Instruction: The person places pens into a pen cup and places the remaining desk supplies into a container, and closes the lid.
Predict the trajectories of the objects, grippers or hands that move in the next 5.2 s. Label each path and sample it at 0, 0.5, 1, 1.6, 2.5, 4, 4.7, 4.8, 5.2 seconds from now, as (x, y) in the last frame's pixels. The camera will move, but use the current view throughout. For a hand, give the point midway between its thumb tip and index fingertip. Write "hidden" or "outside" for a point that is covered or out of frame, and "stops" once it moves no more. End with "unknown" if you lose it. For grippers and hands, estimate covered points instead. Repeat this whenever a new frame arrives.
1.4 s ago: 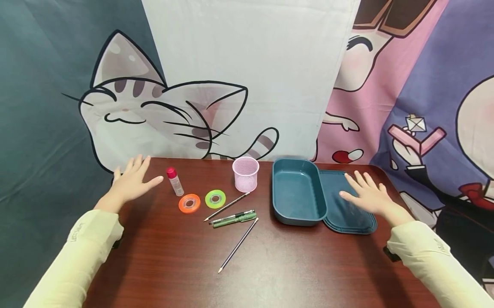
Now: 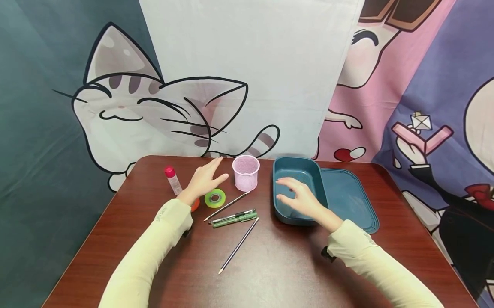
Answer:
left hand: (224, 166) (232, 163) (237, 164) (240, 165) (237, 163) stops
right hand: (276, 190) (263, 197) (255, 198) (246, 197) (240, 197) (245, 211) (247, 215) stops

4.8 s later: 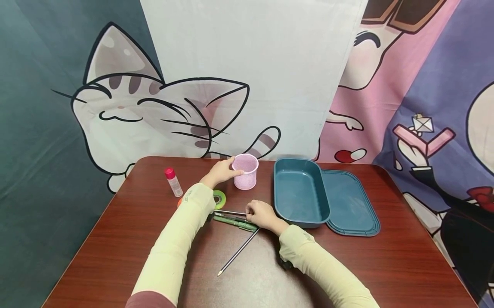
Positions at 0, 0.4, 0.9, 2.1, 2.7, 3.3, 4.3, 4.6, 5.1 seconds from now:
dark pencil: (231, 212) (232, 213) (241, 212) (278, 171) (272, 158) (265, 160) (255, 161) stops
right hand: (248, 217) (250, 218) (266, 212) (297, 166) (291, 155) (279, 155) (266, 154) (263, 157) (258, 161)

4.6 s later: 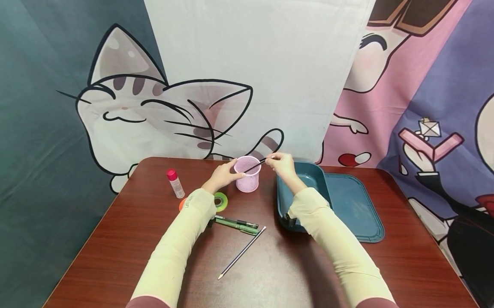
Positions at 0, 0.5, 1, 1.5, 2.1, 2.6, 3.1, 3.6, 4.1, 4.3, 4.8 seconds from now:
right hand: (266, 160) (261, 163) (265, 162) (271, 162) (265, 176) (260, 190) (253, 205) (249, 215) (247, 222) (247, 222) (251, 224)

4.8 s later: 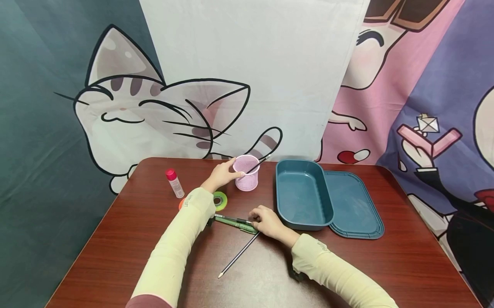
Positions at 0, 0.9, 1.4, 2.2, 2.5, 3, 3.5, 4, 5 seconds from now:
clear pen with black cap: (236, 220) (236, 218) (236, 217) (235, 218) (237, 213) (248, 199) (260, 177) (264, 162) (259, 161)
right hand: (250, 223) (251, 222) (252, 223) (251, 221) (253, 214) (266, 195) (280, 178) (285, 162) (274, 155)

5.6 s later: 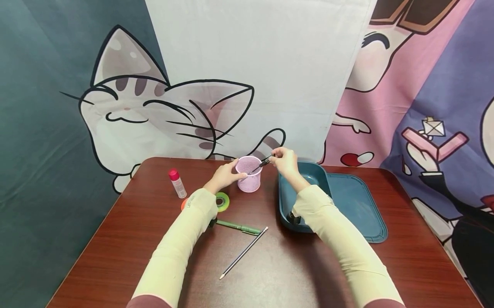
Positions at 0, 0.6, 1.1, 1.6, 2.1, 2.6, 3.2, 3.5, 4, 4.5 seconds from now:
right hand: (271, 156) (265, 159) (262, 162) (268, 163) (271, 167) (261, 177) (247, 199) (244, 211) (245, 224) (249, 231)

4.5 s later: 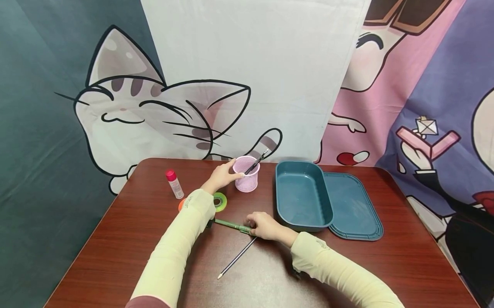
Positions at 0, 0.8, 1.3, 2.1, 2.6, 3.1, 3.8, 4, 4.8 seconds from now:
green pen: (235, 226) (233, 230) (233, 230) (245, 215) (253, 198) (257, 182) (257, 162) stops
right hand: (247, 231) (249, 235) (250, 232) (262, 217) (269, 200) (271, 182) (272, 161) (272, 158) (269, 153)

